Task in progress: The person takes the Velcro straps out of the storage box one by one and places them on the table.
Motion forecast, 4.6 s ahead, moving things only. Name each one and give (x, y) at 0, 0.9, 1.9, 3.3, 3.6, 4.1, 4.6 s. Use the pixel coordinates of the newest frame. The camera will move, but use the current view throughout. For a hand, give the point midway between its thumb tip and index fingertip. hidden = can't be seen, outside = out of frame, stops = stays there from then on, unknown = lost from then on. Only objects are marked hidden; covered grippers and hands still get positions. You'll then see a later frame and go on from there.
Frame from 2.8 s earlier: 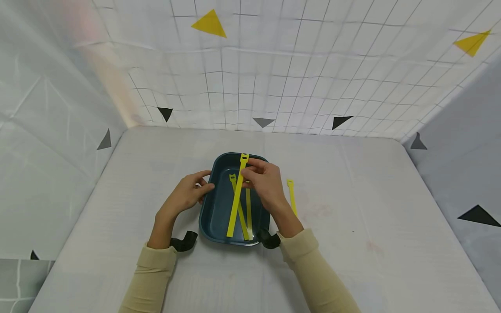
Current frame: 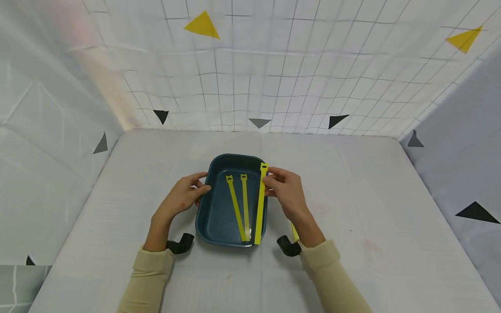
yellow Velcro strap: (261, 203) (269, 207) (281, 209) (297, 214) (299, 215) (303, 216) (304, 216)
right hand: (270, 172) (278, 177) (290, 179) (304, 185) (305, 186) (309, 186) (310, 189)

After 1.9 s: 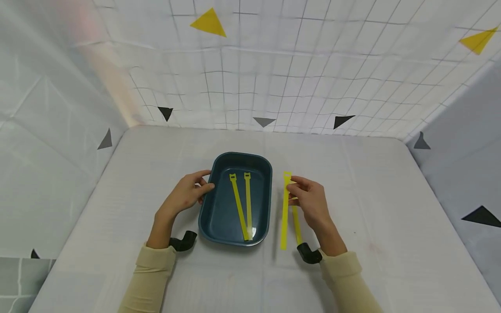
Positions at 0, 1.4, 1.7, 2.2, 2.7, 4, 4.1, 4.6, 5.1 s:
yellow Velcro strap: (285, 210) (301, 216) (303, 217) (306, 217) stops
right hand: (294, 181) (308, 187) (309, 188) (313, 188) (314, 190) (313, 194) (314, 195) (315, 194) (319, 186)

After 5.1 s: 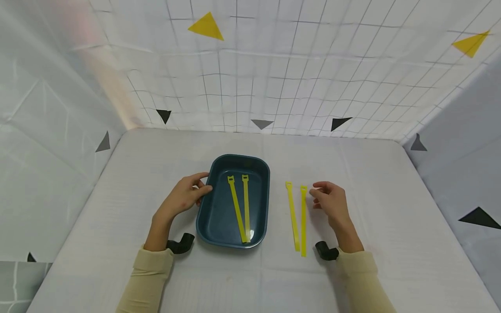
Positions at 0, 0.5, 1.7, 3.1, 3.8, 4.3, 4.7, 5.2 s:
right hand: (317, 188) (315, 182) (300, 181) (281, 174) (271, 173) (263, 171) (259, 171) (249, 169)

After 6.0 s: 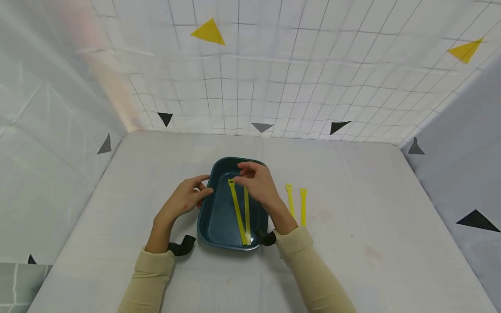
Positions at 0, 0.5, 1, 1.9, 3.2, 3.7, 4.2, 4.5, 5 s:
yellow Velcro strap: (238, 211) (238, 211) (238, 211) (238, 211) (234, 213) (236, 212) (236, 213) (237, 213) (222, 207)
right hand: (241, 173) (238, 172) (236, 174) (233, 175) (237, 178) (237, 179) (237, 182) (237, 183) (236, 175)

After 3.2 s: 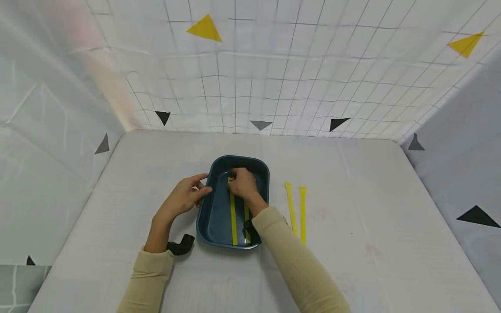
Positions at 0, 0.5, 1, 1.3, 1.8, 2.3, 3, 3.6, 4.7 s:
yellow Velcro strap: (233, 211) (235, 211) (235, 211) (236, 212) (220, 206) stops
right hand: (236, 177) (235, 178) (236, 181) (235, 182) (234, 174) (235, 169) (235, 168) (235, 168) (236, 164)

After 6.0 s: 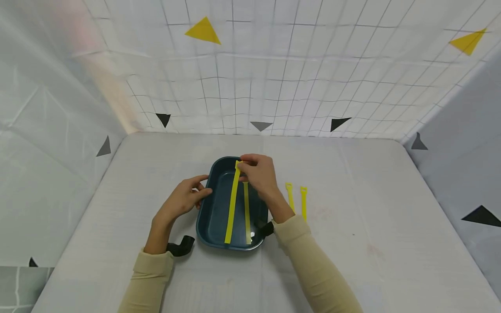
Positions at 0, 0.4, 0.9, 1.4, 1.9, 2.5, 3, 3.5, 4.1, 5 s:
yellow Velcro strap: (233, 203) (240, 201) (249, 199) (255, 201) (266, 202) (273, 202) (283, 206) (288, 210) (298, 215) (308, 220)
right hand: (244, 161) (250, 159) (259, 158) (265, 158) (275, 160) (283, 161) (292, 166) (296, 170) (302, 176) (312, 179)

